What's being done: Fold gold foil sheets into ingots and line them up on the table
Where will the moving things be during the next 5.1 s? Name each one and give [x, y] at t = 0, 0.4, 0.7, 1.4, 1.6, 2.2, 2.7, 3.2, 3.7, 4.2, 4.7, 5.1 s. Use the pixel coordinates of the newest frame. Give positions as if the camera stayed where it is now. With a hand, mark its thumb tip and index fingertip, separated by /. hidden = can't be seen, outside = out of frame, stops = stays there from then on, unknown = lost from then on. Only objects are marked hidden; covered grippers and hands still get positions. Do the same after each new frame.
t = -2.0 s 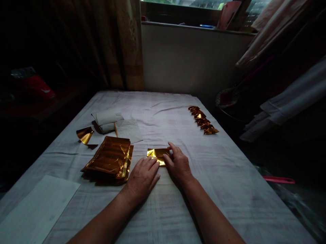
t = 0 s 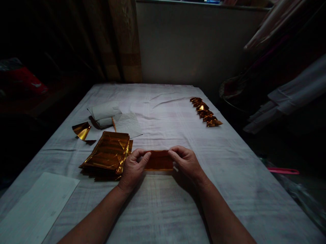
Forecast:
left hand: [149, 153]/[149, 157] [149, 154]/[149, 148] [149, 154]/[150, 145] [156, 164]/[153, 159] [156, 164]/[152, 159] [156, 164]/[152, 159] [158, 168]/[153, 159] [162, 167]/[154, 157] [154, 169]/[153, 157] [144, 169]/[153, 156] [146, 169]/[153, 157] [148, 174]/[156, 159]
right hand: [169, 152]/[169, 158] [166, 152]/[167, 155] [165, 151]/[166, 154] [168, 153]/[167, 154] [163, 157]/[162, 159] [161, 168]/[163, 166] [166, 167]/[167, 167] [172, 166]/[169, 166] [172, 166]/[169, 165] [173, 166]/[169, 165] [154, 195]/[149, 172] [162, 192]/[159, 170]

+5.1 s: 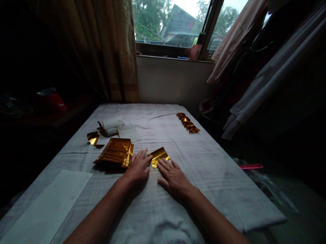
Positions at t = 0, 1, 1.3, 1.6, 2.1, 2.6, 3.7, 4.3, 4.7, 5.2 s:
left hand: [146, 168]/[152, 157] [153, 166]/[154, 163] [154, 162]/[154, 163] [152, 160]/[152, 162] [151, 157]/[151, 157] [158, 165]/[161, 160] [151, 157]/[150, 161] [151, 157]/[150, 160] [151, 158]/[150, 159] [161, 167]/[163, 160]
right hand: [157, 180]/[155, 165] [167, 164]/[163, 159] [164, 162]/[161, 161] [165, 157]/[164, 159] [165, 155]/[167, 158] stops

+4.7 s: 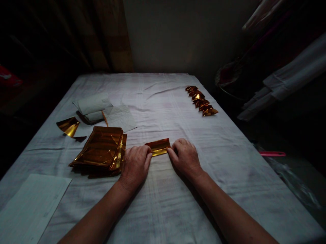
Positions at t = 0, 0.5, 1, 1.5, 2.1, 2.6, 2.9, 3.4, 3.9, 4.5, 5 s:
left hand: [150, 154]/[149, 155] [163, 168]/[166, 157] [164, 171]/[165, 157] [164, 171]/[164, 155] [165, 170]/[165, 155] [160, 169]/[159, 154] [152, 170]/[151, 156] [153, 170]/[151, 155] [151, 169]/[152, 155] [161, 170]/[160, 155] [155, 168]/[154, 154]
right hand: [170, 148]/[173, 152] [169, 148]/[172, 152] [170, 147]/[172, 151] [166, 149]/[169, 139] [175, 153]/[169, 142] [168, 163]/[165, 148] [167, 163]/[165, 148] [161, 166]/[157, 151] [168, 165]/[165, 150] [167, 165]/[165, 149] [172, 152]/[167, 142]

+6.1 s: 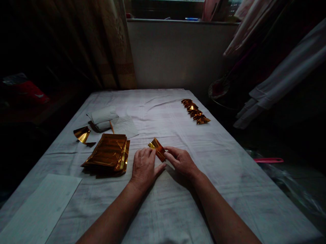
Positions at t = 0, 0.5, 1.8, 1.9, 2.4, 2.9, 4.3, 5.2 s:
gold foil sheet: [158, 150] [159, 156] [155, 155] stops
left hand: [164, 163]/[157, 152] [151, 159]/[158, 153] [149, 166]/[154, 160] [149, 169]/[153, 164] [148, 163]/[147, 163] [147, 161]/[146, 153] [148, 172]/[151, 167] [146, 167]/[147, 160]
right hand: [165, 154]/[160, 150] [169, 153]/[165, 143] [167, 159]/[160, 158] [166, 161]/[161, 160] [166, 157]/[164, 159] [165, 156]/[166, 159] [169, 157]/[166, 157] [166, 159]/[165, 152]

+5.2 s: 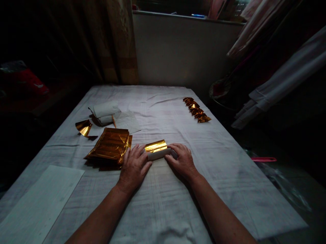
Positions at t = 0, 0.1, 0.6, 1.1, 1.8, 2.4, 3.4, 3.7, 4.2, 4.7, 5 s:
gold foil sheet: [156, 150] [157, 150] [154, 152] [156, 158] [158, 156] [158, 157] [157, 155] [156, 153] stops
left hand: [149, 161]/[150, 155] [148, 160]/[150, 157] [144, 154]/[146, 153] [144, 154]/[137, 138] [158, 173]/[160, 161] [156, 171]/[156, 157] [153, 164]/[155, 156] [148, 159]/[150, 144] [150, 162]/[156, 156] [157, 171]/[160, 159] [157, 171]/[160, 160]
right hand: [168, 154]/[167, 147] [168, 155]/[167, 147] [169, 153]/[168, 142] [171, 151]/[167, 143] [167, 150]/[166, 141] [169, 160]/[162, 152] [165, 155]/[163, 156] stops

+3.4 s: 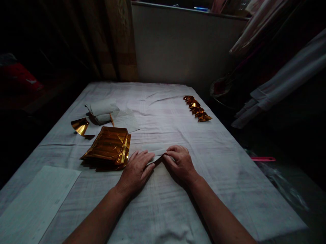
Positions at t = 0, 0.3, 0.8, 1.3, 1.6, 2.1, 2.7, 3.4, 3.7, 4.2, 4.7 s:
left hand: [152, 164]/[154, 156] [147, 159]/[149, 144] [149, 162]/[155, 156] [156, 172]/[159, 159] [156, 172]/[159, 160] [157, 172]/[159, 160] [156, 171]/[159, 160] [156, 171]/[159, 159] [156, 171]/[159, 159] [146, 174]/[150, 161] [146, 169]/[148, 159]
right hand: [165, 155]/[163, 156] [164, 154]/[163, 155] [164, 153]/[164, 154] [164, 153]/[164, 155] [164, 153]/[164, 154] [166, 153]/[165, 148] [165, 155]/[164, 147] [158, 169]/[156, 153] [158, 173]/[156, 154] [160, 174]/[158, 156] [160, 170]/[159, 153]

